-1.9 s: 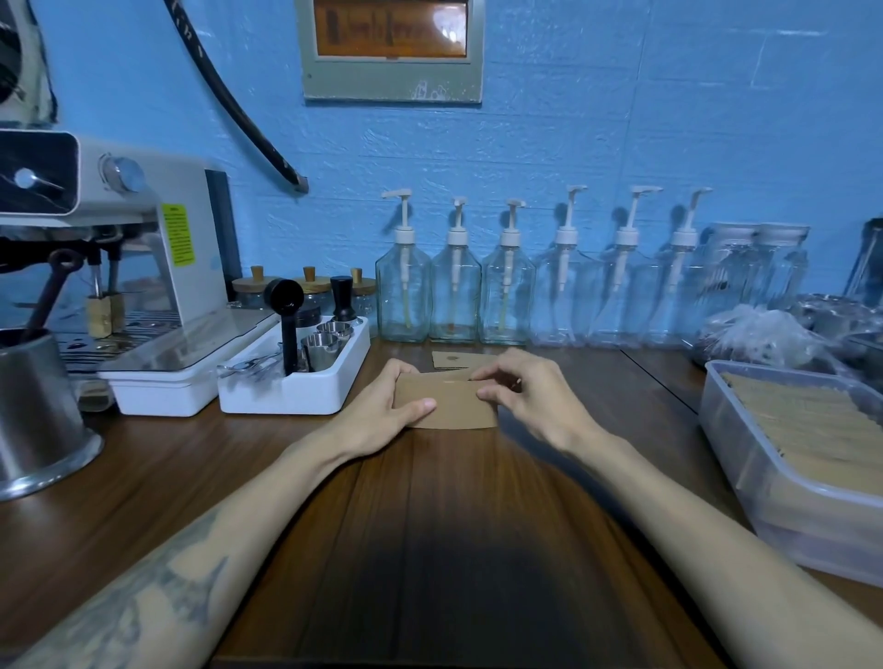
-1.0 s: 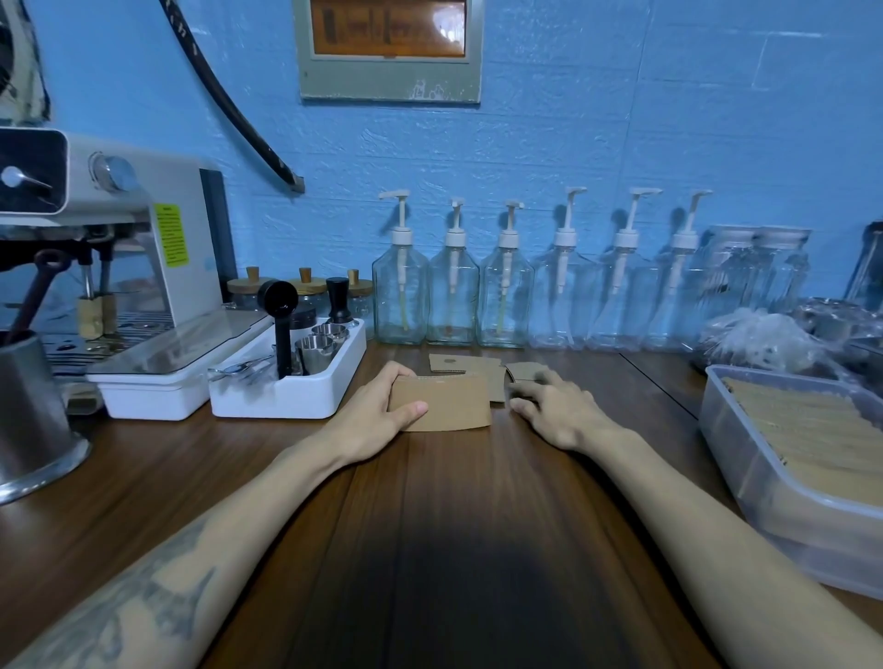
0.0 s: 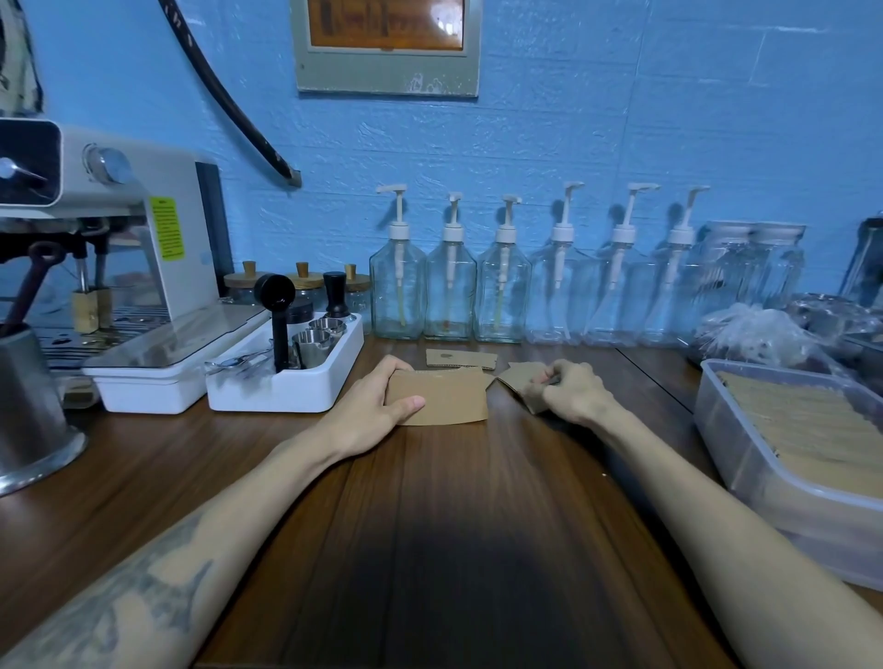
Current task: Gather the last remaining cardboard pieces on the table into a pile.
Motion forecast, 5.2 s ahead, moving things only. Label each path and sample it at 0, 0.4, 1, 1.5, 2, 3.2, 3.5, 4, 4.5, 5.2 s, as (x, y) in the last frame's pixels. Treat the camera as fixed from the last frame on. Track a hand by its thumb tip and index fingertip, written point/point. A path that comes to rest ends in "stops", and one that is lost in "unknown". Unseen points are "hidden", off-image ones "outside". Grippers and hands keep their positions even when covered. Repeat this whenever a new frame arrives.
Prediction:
plain brown cardboard sleeve: (527, 383) (523, 367) (460, 383) hidden hidden hidden hidden hidden hidden hidden
plain brown cardboard sleeve: hidden hidden hidden (536, 380) (530, 376) (508, 411) (501, 412) (454, 393) hidden hidden
left hand: (423, 397)/(415, 379) (421, 396)/(414, 378) (423, 377)/(414, 375) (428, 398)/(421, 375) (420, 393)/(413, 374) (411, 390)/(404, 372) (411, 391)/(407, 368) (426, 422)/(419, 373) (432, 397)/(425, 377) (434, 396)/(425, 373)
right hand: (528, 394)/(534, 390) (536, 376)/(554, 343) (482, 388)/(501, 383) (464, 393)/(462, 346) (507, 393)/(505, 379) (501, 413)/(530, 380) (510, 391)/(516, 383) (490, 383)/(502, 379) (448, 390)/(448, 350) (452, 385)/(444, 364)

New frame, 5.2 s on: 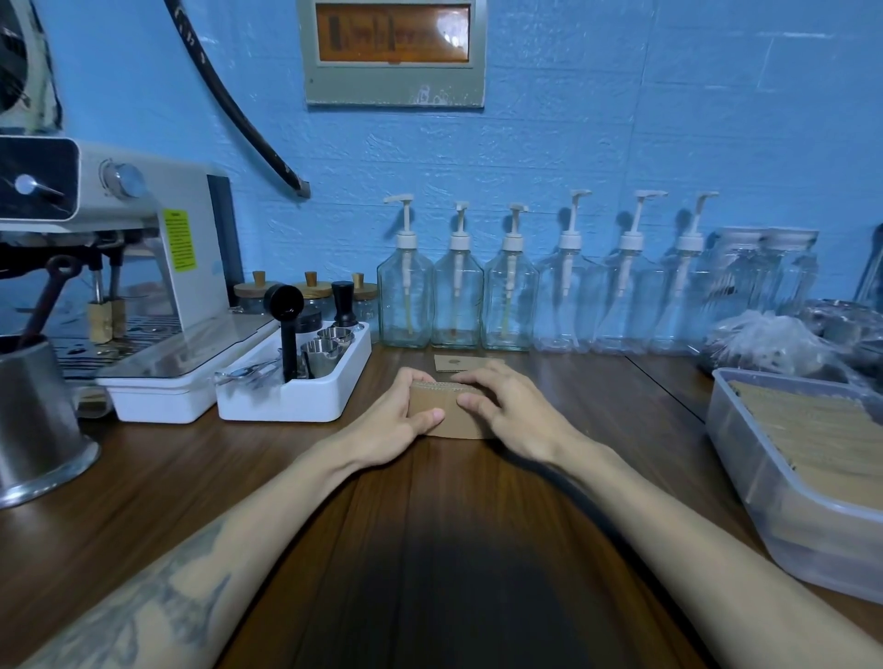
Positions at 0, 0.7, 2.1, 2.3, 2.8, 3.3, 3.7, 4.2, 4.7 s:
stack of brown cardboard sleeves: (451, 411) (526, 402) (534, 398) (532, 399) (519, 399) (494, 409) (484, 407) (480, 408) (492, 403)
plain brown cardboard sleeve: (483, 388) (483, 388) (425, 377) (469, 392) (489, 411) hidden hidden hidden hidden
left hand: (442, 406)/(433, 382) (439, 385)/(430, 376) (410, 345)/(398, 324) (449, 392)/(457, 369) (475, 417)/(461, 362) (490, 415)/(469, 339) (480, 406)/(471, 374) (457, 366)/(464, 366) (447, 352)/(455, 364)
right hand: (460, 395)/(452, 373) (533, 392)/(527, 378) (539, 389)/(534, 375) (535, 390)/(528, 375) (527, 388)/(506, 365) (482, 379)/(479, 368) (486, 398)/(478, 375) (484, 398)/(477, 376) (502, 395)/(497, 375)

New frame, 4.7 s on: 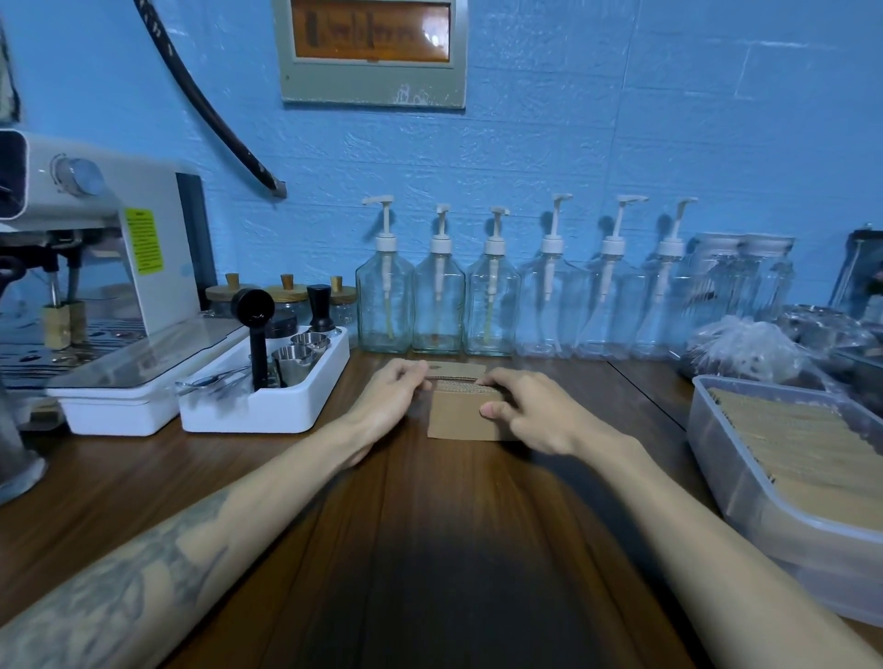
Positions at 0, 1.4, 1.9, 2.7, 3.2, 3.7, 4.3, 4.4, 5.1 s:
stack of brown cardboard sleeves: (470, 412) (504, 403) (505, 403) (506, 404) (494, 409) (464, 417) (454, 415) (456, 415) (464, 416)
brown cardboard sleeve with logo: (454, 370) (427, 377) (403, 397) (441, 421) (460, 418) hidden hidden hidden hidden
left hand: (425, 359)/(433, 372) (426, 397)/(417, 360) (393, 405)/(384, 379) (432, 423)/(439, 394) (449, 431)/(437, 360) (466, 432)/(432, 344) (441, 367)/(444, 373) (442, 368)/(447, 376) (426, 365)/(431, 383)
right hand: (481, 404)/(476, 383) (517, 395)/(510, 380) (516, 395)/(511, 379) (510, 398)/(506, 376) (498, 373)/(480, 371) (458, 417)/(452, 374) (459, 414)/(455, 387) (460, 414)/(453, 387) (467, 410)/(461, 385)

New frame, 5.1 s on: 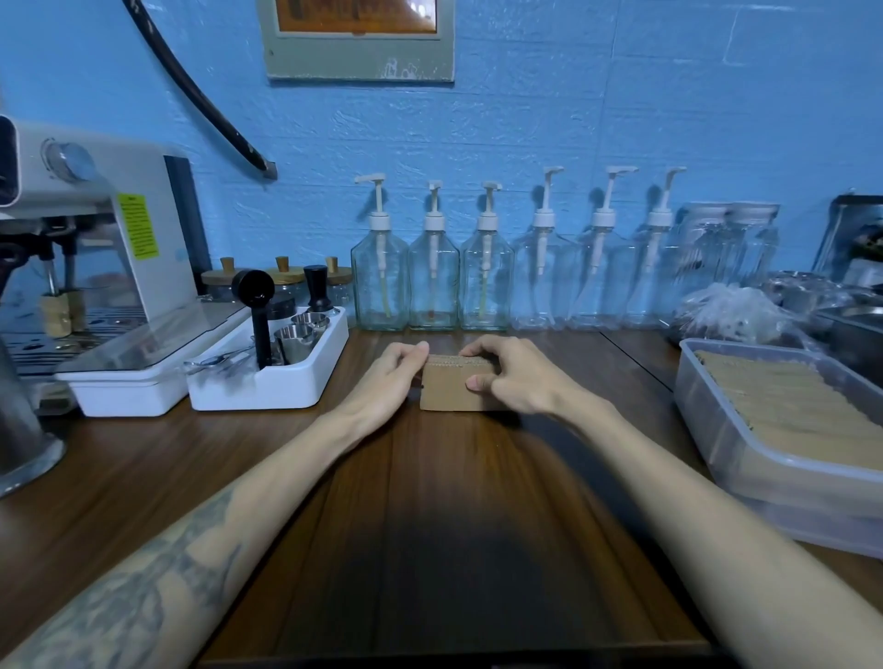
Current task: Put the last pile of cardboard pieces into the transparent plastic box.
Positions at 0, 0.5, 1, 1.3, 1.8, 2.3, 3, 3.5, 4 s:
stack of brown cardboard sleeves: (464, 385) (603, 331) (862, 383) (838, 422) (812, 451) (813, 469) hidden hidden hidden
left hand: (425, 337)/(431, 355) (506, 356)/(515, 370) (694, 387)/(696, 388) (731, 399)/(723, 401) (731, 401)/(727, 396) (717, 399)/(717, 399) (514, 379)/(501, 355) (418, 405)/(398, 371) (415, 416)/(403, 388)
right hand: (467, 379)/(459, 356) (622, 329)/(611, 302) outside/(881, 348) (879, 419)/(856, 387) (835, 453)/(801, 435) (828, 455)/(800, 425) (554, 387)/(555, 350) (439, 417)/(449, 369) (445, 428)/(453, 398)

